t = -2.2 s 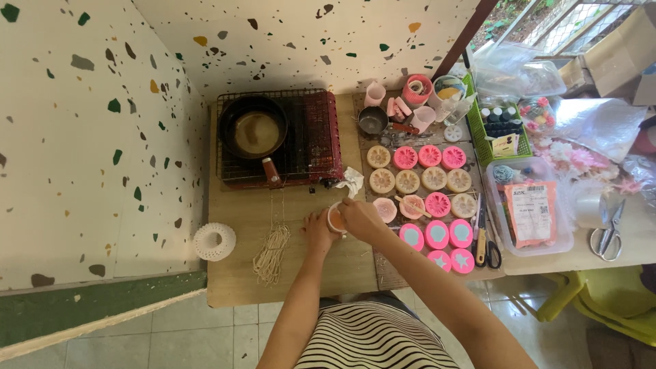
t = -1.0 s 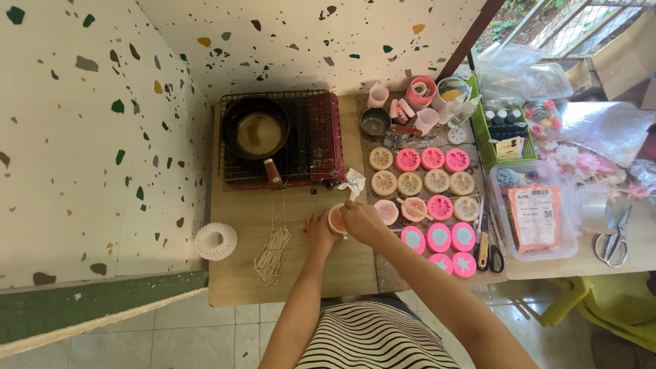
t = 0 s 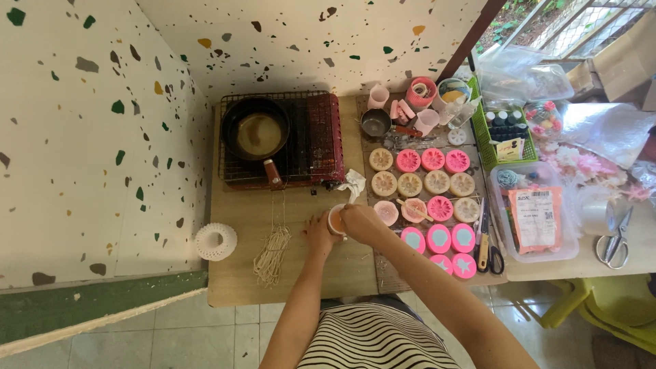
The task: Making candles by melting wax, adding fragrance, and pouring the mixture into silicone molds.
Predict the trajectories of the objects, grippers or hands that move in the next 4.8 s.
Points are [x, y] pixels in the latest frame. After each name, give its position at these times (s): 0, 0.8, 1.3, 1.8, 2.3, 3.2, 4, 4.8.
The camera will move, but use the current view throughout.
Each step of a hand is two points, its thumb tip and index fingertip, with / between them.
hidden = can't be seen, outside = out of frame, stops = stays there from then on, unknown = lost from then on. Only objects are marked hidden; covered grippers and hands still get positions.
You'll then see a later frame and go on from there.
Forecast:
right hand: [344, 221]/[349, 221] [345, 223]/[347, 222] [352, 240]/[349, 235] [351, 231]/[350, 224] [352, 229]/[350, 222] [348, 237]/[351, 236] [347, 236]/[350, 234] [349, 225]/[346, 218]

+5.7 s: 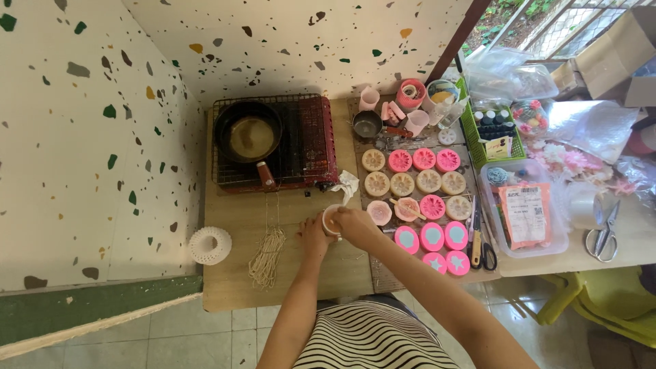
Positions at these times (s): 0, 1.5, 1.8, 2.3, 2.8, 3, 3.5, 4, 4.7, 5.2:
left hand: [338, 241]/[326, 212] [338, 241]/[326, 212] [342, 237]/[325, 210] [341, 241]/[321, 213] [337, 240]/[324, 216] [338, 239]/[324, 215] [337, 239]/[324, 214] [337, 239]/[324, 214] [336, 233]/[323, 213] [328, 249]/[317, 236]
right hand: [338, 224]/[338, 221] [339, 217]/[340, 215] [337, 215]/[342, 215] [341, 218]/[342, 214] [343, 219]/[342, 216] [341, 219]/[339, 215] [342, 217]/[343, 215] [343, 219]/[344, 216] [346, 205]/[346, 199] [377, 237]/[379, 233]

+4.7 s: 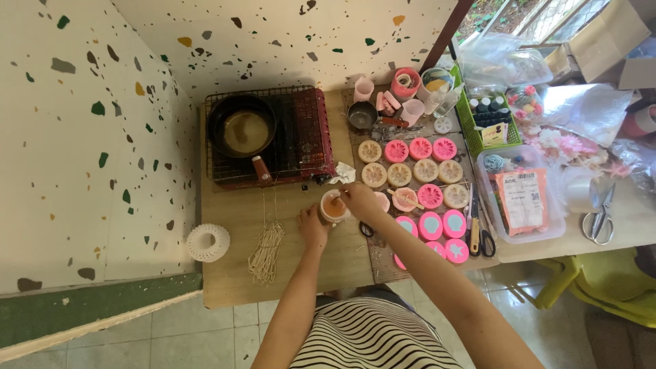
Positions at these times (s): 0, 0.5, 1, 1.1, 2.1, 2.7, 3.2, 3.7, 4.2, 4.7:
pale pink silicone pouring cup: [412, 111] [412, 111] [412, 111] [412, 111] [412, 111] [422, 102] [474, 111] [486, 150] [506, 153] [446, 116]
small black-handled scissors: [365, 224] [365, 224] [384, 230] [401, 239] [556, 228] stops
left hand: [332, 224]/[318, 204] [325, 239]/[313, 227] [318, 259]/[312, 251] [324, 261]/[320, 252] [368, 253]/[363, 247] [352, 297]/[345, 290] [431, 138]/[432, 135] [472, 130]/[473, 132] [474, 130]/[500, 132] [438, 181]/[431, 176]
right hand: [341, 194]/[340, 189] [373, 226]/[375, 222] [385, 234]/[386, 238] [408, 237]/[410, 244] [562, 183]/[564, 182] [421, 113]/[421, 110] [485, 123]/[485, 115] [494, 165]/[509, 127] [505, 169]/[528, 128] [440, 122]/[451, 113]

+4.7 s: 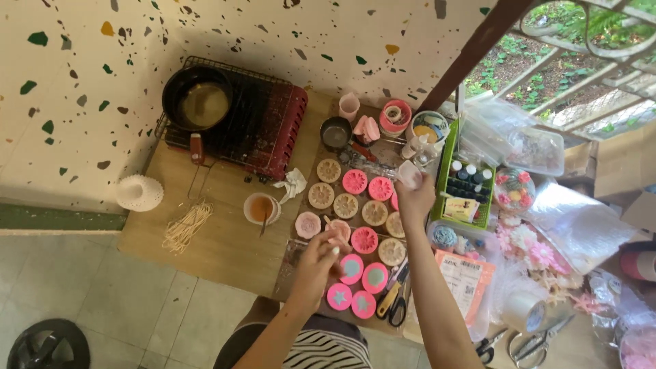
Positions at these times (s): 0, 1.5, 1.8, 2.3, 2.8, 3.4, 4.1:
pale pink silicone pouring cup: [410, 175] [393, 159] [393, 164] [378, 313] outside outside [264, 256]
left hand: [336, 248]/[339, 237] [323, 246]/[328, 247] [327, 232]/[334, 232] [339, 227]/[365, 220] [335, 288]/[365, 284] [292, 347]/[327, 352] [233, 323]/[240, 317]
right hand: [400, 179]/[418, 174] [389, 168]/[405, 154] [391, 179]/[404, 171] [363, 344]/[419, 329] outside outside [268, 267]/[270, 238]

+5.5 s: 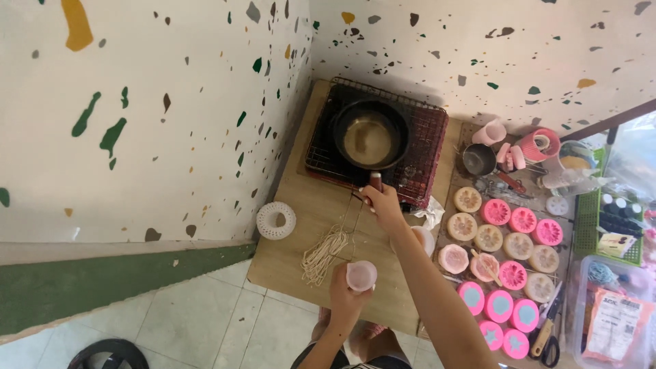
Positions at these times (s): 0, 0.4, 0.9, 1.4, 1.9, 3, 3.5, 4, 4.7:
black saucepan with wooden handle: [371, 134] [429, 175] [515, 303] [496, 333] [485, 318] [475, 314] stops
pale pink silicone pouring cup: [361, 276] [388, 294] [404, 303] [414, 308] stops
left hand: [372, 287]/[354, 266] [389, 306]/[382, 279] [400, 307]/[397, 285] [403, 313]/[402, 290] [404, 312]/[405, 289] [394, 318]/[402, 304] [395, 319]/[402, 304] [394, 321]/[398, 304] [389, 332]/[392, 317]
right hand: [364, 189]/[368, 192] [422, 250]/[424, 257] outside outside outside [447, 366]/outside stops

